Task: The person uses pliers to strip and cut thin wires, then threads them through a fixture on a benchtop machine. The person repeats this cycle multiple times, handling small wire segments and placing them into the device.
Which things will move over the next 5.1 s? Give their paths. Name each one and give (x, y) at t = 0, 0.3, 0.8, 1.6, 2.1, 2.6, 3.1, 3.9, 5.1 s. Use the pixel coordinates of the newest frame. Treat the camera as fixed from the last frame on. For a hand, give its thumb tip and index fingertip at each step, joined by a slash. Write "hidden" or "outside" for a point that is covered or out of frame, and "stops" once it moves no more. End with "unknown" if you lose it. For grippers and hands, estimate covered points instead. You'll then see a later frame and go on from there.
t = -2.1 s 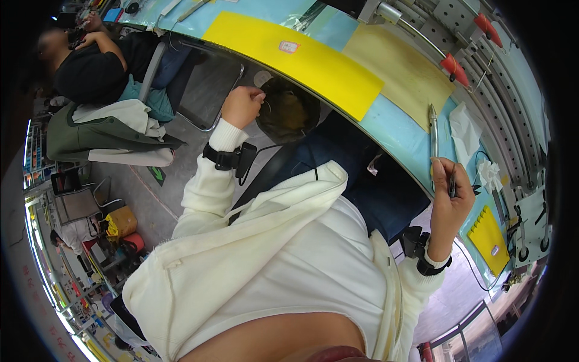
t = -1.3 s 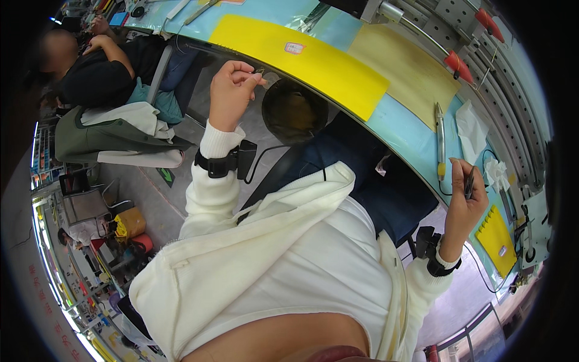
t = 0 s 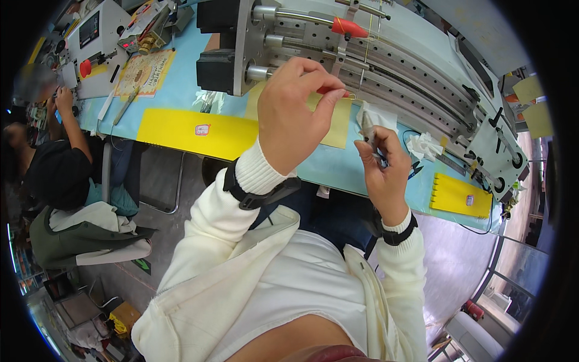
black thread snips: (381, 157) (390, 129) (383, 119) (379, 151) (373, 148) (375, 151) (430, 103) (414, 68) (393, 89)
silver corded heat pen with yellow end: (368, 131) (380, 121) (370, 115) (370, 136) (363, 133) (365, 135) (424, 82) (402, 66) (385, 78)
left hand: (339, 92)/(332, 80) (313, 103)/(313, 100) (342, 132)/(341, 130) (337, 115)/(337, 109) (334, 120)/(335, 114) (334, 121)/(335, 114) (330, 45)/(316, 31) (359, 63)/(355, 65) (352, 59)/(353, 53)
right hand: (354, 142)/(367, 134) (354, 117)/(358, 110) (345, 111)/(346, 102) (353, 145)/(355, 125) (353, 141)/(354, 116) (354, 145)/(357, 121) (410, 90)/(403, 75) (377, 49)/(374, 40) (369, 85)/(370, 63)

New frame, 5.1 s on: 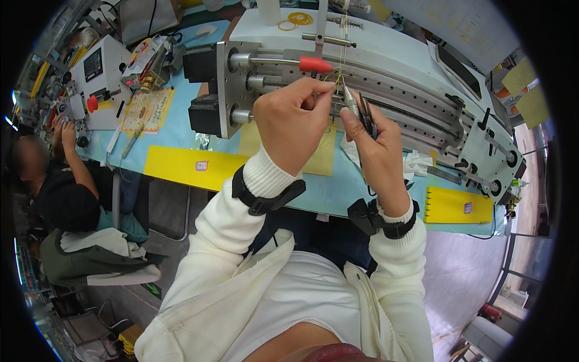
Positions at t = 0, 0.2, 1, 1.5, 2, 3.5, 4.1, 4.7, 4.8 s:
black thread snips: (366, 116) (367, 115) (365, 168) (341, 161) (353, 146) (378, 135) (367, 93) (350, 79) (350, 79)
silver corded heat pen with yellow end: (353, 109) (352, 108) (349, 155) (335, 180) stops
left hand: (325, 92)/(325, 87) (327, 95)/(327, 91) (304, 102)/(303, 86) (318, 146)/(317, 138) (323, 126)/(325, 126) (312, 119)/(305, 115) (328, 75)/(329, 71) (338, 58)/(333, 60) (338, 58)/(332, 60)
right hand: (342, 116)/(344, 92) (341, 114)/(343, 90) (342, 172)/(340, 140) (336, 175)/(337, 148) (358, 154)/(354, 132) (375, 142)/(379, 122) (369, 105)/(369, 81) (359, 98)/(352, 75) (358, 98)/(351, 75)

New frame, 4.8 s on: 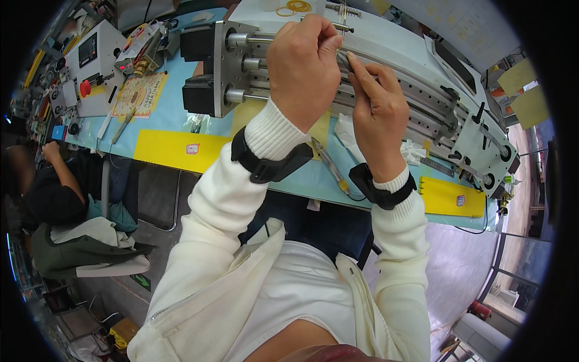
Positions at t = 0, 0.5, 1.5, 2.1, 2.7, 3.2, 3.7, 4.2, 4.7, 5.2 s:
black thread snips: (346, 63) (346, 64) (476, 196) (478, 187) (466, 179) (463, 188) (458, 196) (397, 141) (355, 122) (265, 196)
thin wire with yellow tip: hidden hidden hidden hidden hidden hidden (430, 181) (311, 188) (270, 162) (168, 170)
left hand: (336, 42)/(330, 43) (335, 42)/(329, 41) (447, 161)/(451, 150) (450, 153)/(450, 153) (450, 166)/(449, 161) (443, 180)/(438, 183) (418, 192)/(412, 194) (305, 194)/(305, 191) (261, 170)/(264, 168) (172, 168)/(174, 170)
right hand: (354, 82)/(348, 59) (356, 83)/(348, 57) (468, 179)/(493, 176) (472, 177)/(487, 162) (458, 167)/(475, 156) (455, 168)/(476, 156) (443, 173)/(467, 150) (362, 138)/(373, 113) (336, 123)/(341, 114) (266, 198)/(246, 189)

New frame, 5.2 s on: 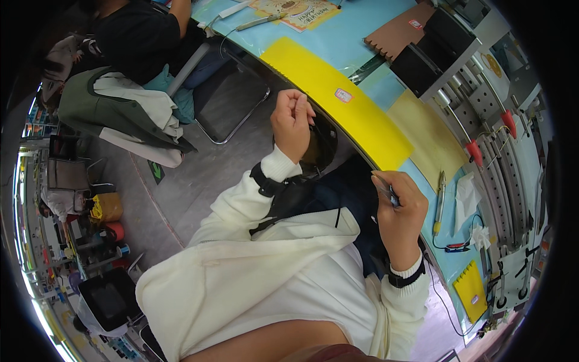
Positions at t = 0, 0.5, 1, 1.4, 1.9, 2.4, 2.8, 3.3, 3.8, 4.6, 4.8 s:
black thread snips: (391, 193) (384, 177) (386, 180) (442, 233) (510, 307) (520, 285) (506, 299) (496, 312) (497, 289) (483, 177) (399, 214)
thin wire with yellow tip: (306, 96) (291, 81) (290, 82) hidden hidden hidden hidden hidden hidden hidden hidden
thin wire with yellow tip: hidden hidden hidden hidden hidden hidden (512, 278) (502, 283) (483, 262) (417, 146) (348, 108)
left hand: (303, 96)/(303, 99) (288, 84)/(289, 87) (289, 86)/(286, 87) (343, 65)/(340, 71) (523, 264)/(522, 258) (528, 249)/(528, 241) (516, 273)/(515, 269) (503, 281)/(499, 279) (480, 259)/(483, 254) (410, 144)/(409, 145) (342, 112)/(342, 112)
right hand: (386, 194)/(380, 175) (378, 174)/(377, 162) (374, 174)/(375, 159) (430, 211)/(436, 204) (517, 288)/(524, 289) unknown

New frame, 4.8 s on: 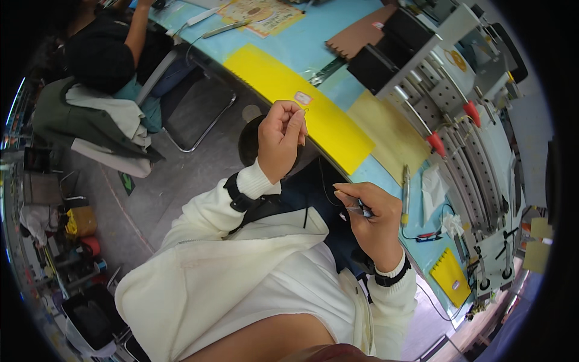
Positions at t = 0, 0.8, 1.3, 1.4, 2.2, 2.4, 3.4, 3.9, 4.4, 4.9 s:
black thread snips: (362, 208) (333, 177) (363, 198) (387, 215) (447, 318) (449, 303) (456, 284) (464, 279) (468, 270) (471, 272)
thin wire with yellow tip: (306, 110) (255, 90) hidden hidden hidden hidden hidden hidden hidden hidden
thin wire with yellow tip: hidden hidden hidden hidden hidden hidden hidden (461, 269) (468, 251) (466, 250)
left hand: (301, 114)/(301, 114) (256, 94)/(256, 94) (241, 87)/(238, 86) (249, 81)/(249, 79) (435, 282)/(443, 277) (430, 274)/(442, 272) (442, 275)/(446, 268) (457, 271)/(455, 266) (464, 250)/(463, 244) (461, 237)/(461, 234)
right hand: (350, 203)/(341, 186) (336, 179)/(328, 168) (351, 186)/(351, 170) (371, 196)/(373, 183) (449, 308)/(456, 310) (451, 299)/(460, 303) (450, 282)/(461, 280) (458, 276)/(470, 276) (462, 263)/(481, 267) (466, 264)/(486, 272)

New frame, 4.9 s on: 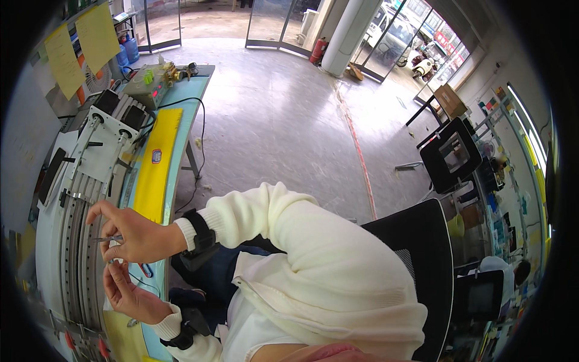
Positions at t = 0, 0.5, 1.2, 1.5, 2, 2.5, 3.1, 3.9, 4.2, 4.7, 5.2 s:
black thread snips: (110, 239) (126, 256) (125, 219) (124, 248) (110, 175) (100, 152) (132, 219) (140, 236) (115, 180) (106, 153) (100, 154)
thin wire with yellow tip: (109, 262) (116, 272) (119, 267) (115, 270) (122, 264) (119, 277) (111, 301) (111, 305) (113, 297) (120, 281) (112, 319)
left hand: (109, 269)/(109, 261) (120, 273)/(121, 272) (118, 277)/(119, 270) (120, 275)/(122, 269) (119, 279)/(122, 275) (111, 298)/(113, 294) (107, 318)/(108, 312) (107, 321)/(107, 313) (110, 311)/(111, 306) (113, 299)/(115, 295) (112, 325)/(115, 321)
right hand: (112, 257)/(95, 221) (121, 269)/(97, 233) (119, 242)/(101, 219) (118, 266)/(92, 242) (106, 206)/(99, 177) (107, 175)/(100, 153) (133, 240)/(122, 231) (138, 253)/(118, 234) (112, 212)/(96, 181) (101, 180)/(90, 151) (92, 181)/(72, 159)

